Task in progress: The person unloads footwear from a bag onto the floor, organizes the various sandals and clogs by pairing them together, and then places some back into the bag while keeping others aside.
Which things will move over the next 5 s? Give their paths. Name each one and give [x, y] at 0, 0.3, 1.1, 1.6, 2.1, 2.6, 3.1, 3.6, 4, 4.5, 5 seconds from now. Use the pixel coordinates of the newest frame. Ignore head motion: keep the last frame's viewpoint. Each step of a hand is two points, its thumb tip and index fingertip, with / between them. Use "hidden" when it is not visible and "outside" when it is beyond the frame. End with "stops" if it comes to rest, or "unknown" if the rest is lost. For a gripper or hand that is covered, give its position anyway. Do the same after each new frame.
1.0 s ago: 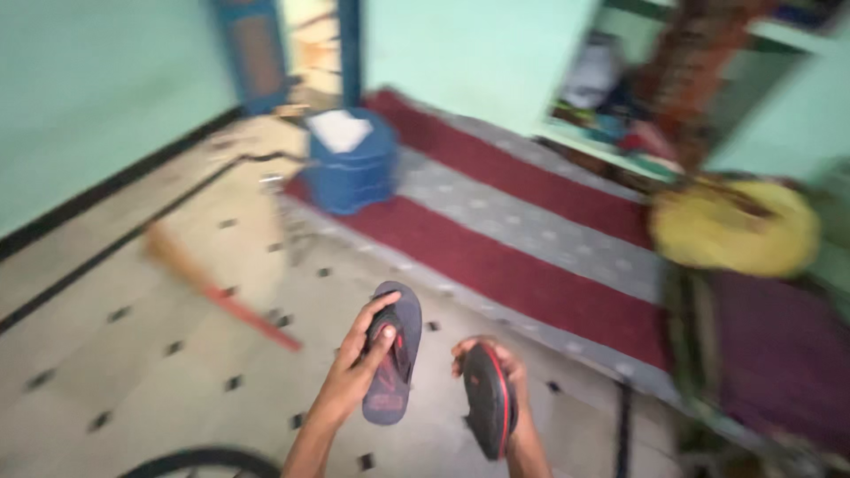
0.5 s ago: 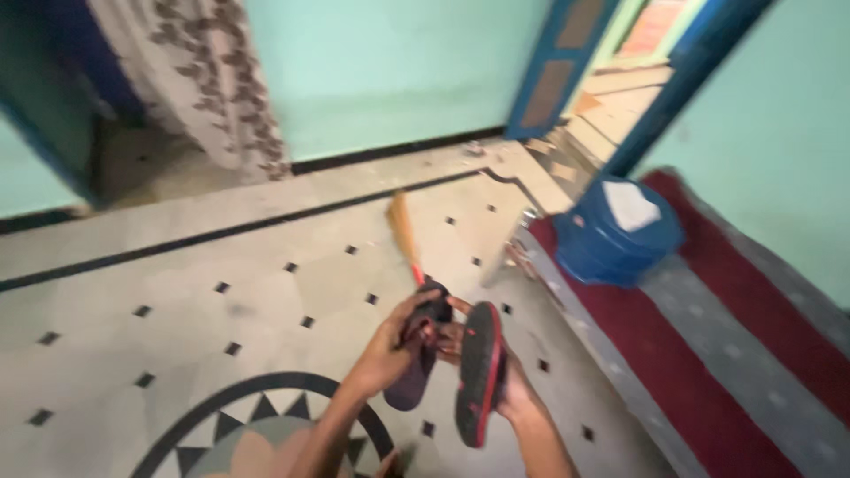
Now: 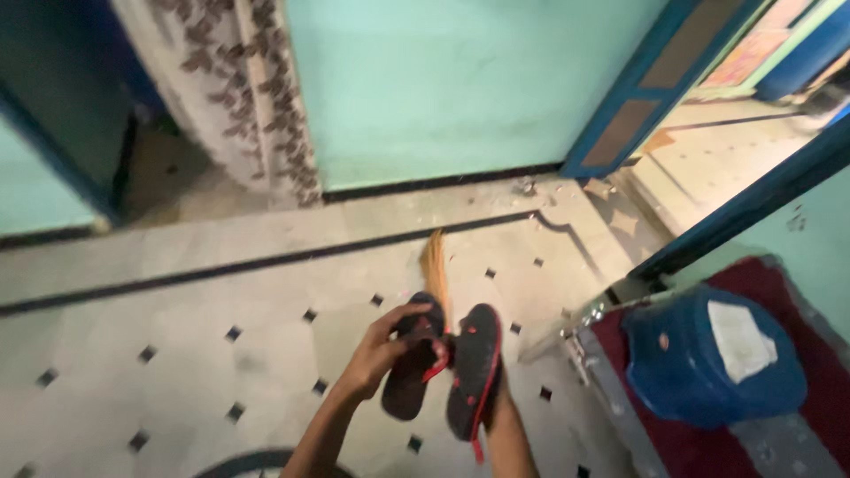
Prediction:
black and red flip-flop: [413, 358] [402, 273] [568, 195] [661, 146] [684, 146] [686, 107] [732, 83] [774, 85] [804, 72] [820, 60] [839, 53]
black and red flip-flop: [475, 372] [448, 303] [594, 229] [658, 182] [696, 168] [728, 119] [733, 108] [778, 103] [809, 86] [823, 70] [838, 64]
left hand: [402, 351]/[428, 308] [408, 262]/[422, 241] [573, 189]/[592, 182] [645, 150]/[649, 141] [676, 149]/[682, 143] [693, 109]/[693, 101] [730, 72]/[731, 83] [771, 78]/[767, 85] [798, 66]/[793, 74] [818, 54]/[811, 60] [837, 49]/[830, 54]
right hand: [475, 336]/[457, 330] [458, 272]/[438, 272] [620, 203]/[599, 200] [690, 159]/[660, 160] [723, 151]/[702, 152] [754, 104]/[737, 104] [751, 94]/[733, 98] [791, 93]/[781, 90] [821, 76]/[812, 75] [839, 62]/[829, 61] outside/[845, 57]

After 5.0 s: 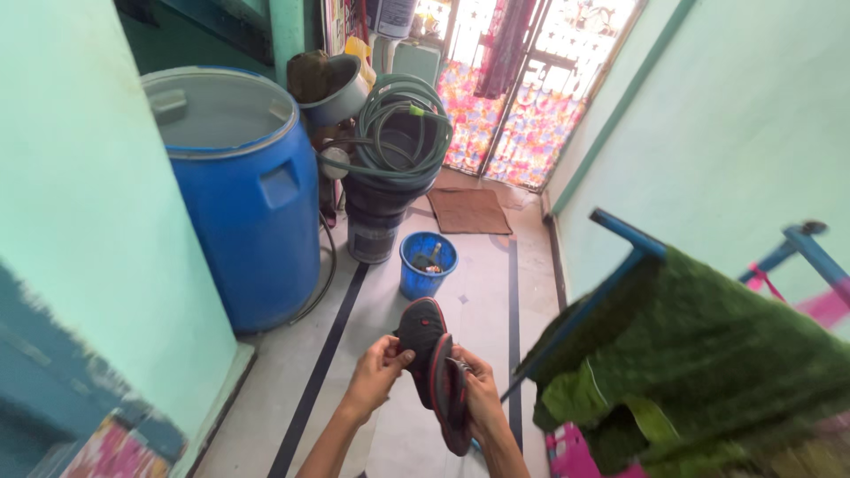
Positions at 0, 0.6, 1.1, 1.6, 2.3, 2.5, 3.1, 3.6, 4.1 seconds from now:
black and red flip-flop: [422, 347] [410, 305] [378, 299] [374, 307] hidden hidden hidden hidden hidden
black and red flip-flop: [450, 394] [474, 339] [411, 313] [402, 301] hidden hidden hidden hidden hidden
left hand: [413, 352]/[410, 349] [412, 303]/[408, 299] [373, 288]/[377, 288] [374, 289]/[372, 279] [290, 341]/[277, 325] [230, 410]/[204, 394] outside unknown
right hand: [452, 357]/[441, 352] [481, 314]/[473, 299] [416, 299]/[412, 281] [396, 282]/[393, 271] [320, 324]/[305, 320] [272, 387]/[256, 390] outside unknown

